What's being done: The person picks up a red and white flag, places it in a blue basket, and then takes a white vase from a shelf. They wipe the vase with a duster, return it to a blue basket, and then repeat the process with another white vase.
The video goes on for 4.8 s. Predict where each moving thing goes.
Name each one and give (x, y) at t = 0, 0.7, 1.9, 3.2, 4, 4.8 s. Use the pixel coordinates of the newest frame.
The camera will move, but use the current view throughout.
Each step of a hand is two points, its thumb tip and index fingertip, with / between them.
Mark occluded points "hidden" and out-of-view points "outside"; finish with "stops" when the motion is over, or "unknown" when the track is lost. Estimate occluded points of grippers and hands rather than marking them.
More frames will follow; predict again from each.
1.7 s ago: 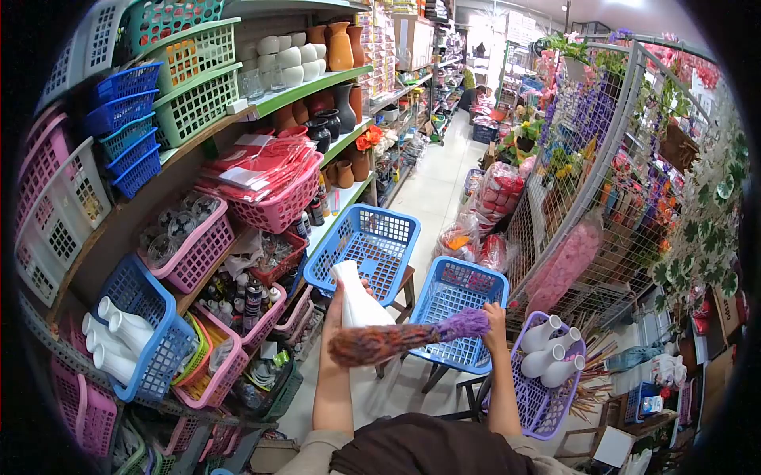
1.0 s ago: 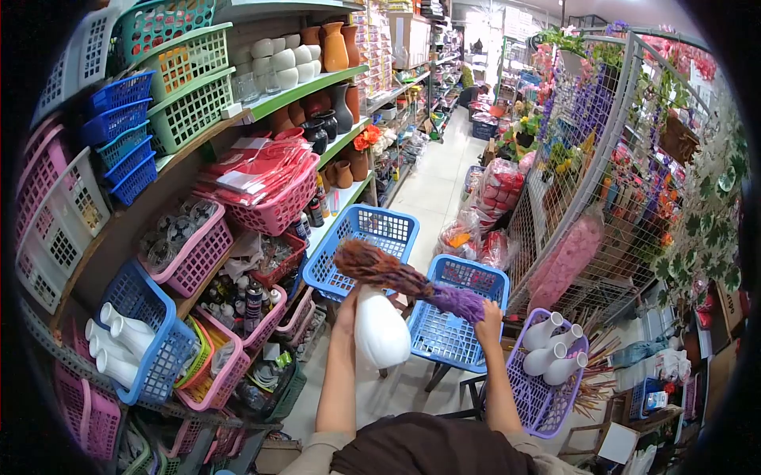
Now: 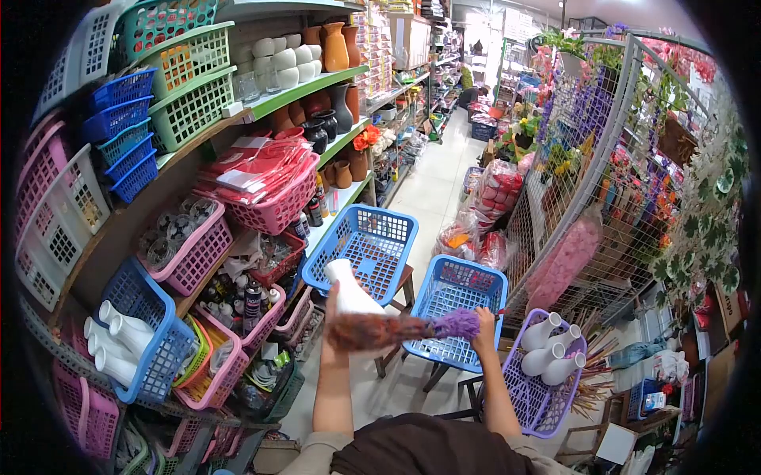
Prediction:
white ribbed vase: (356, 304) (362, 328) (361, 305) (375, 308) (421, 339) (381, 315)
brown and purple duster: (413, 328) (409, 308) (411, 324) (425, 325) (453, 292) (444, 292)
left hand: (335, 284)/(356, 275) (364, 286)/(380, 285) (337, 284)/(357, 275) (352, 282)/(377, 274) (407, 309)/(420, 313) (363, 282)/(370, 278)
right hand: (462, 320)/(467, 318) (457, 321)/(463, 319) (462, 323)/(467, 322) (465, 332)/(470, 330) (446, 334)/(450, 329) (376, 295)/(376, 288)

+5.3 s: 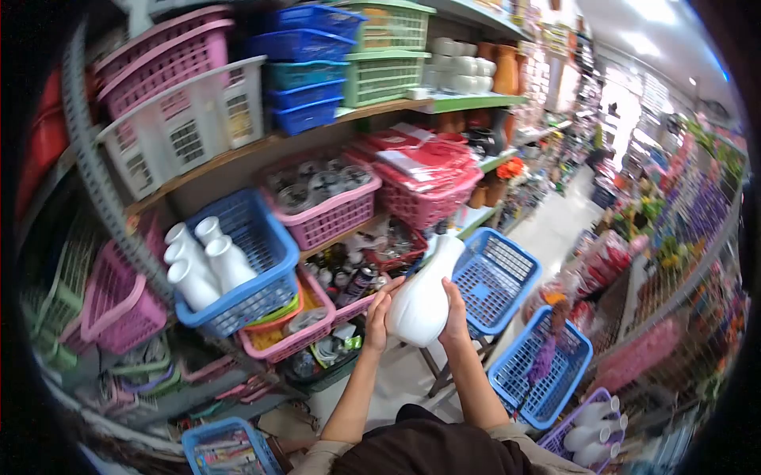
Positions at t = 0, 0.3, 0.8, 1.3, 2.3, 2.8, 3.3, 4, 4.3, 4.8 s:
white ribbed vase: (422, 300) (361, 290) (278, 216) (250, 240) (253, 247) (257, 242) stops
left hand: (388, 296)/(402, 280) (331, 310)/(321, 284) (257, 291)/(239, 276) (251, 277)/(236, 262) (251, 280)/(227, 261) (318, 290)/(307, 276) (471, 316)/(470, 302) (603, 408)/(608, 398) (600, 439)/(607, 427) (590, 442)/(597, 429)
right hand: (443, 282)/(429, 279) (388, 270)/(378, 264) (290, 209)/(313, 188) (243, 240)/(252, 211) (247, 248)/(256, 211) (324, 284)/(330, 261) (480, 318)/(492, 304) (602, 413)/(612, 407) (602, 442)/(610, 441) (593, 445)/(602, 439)

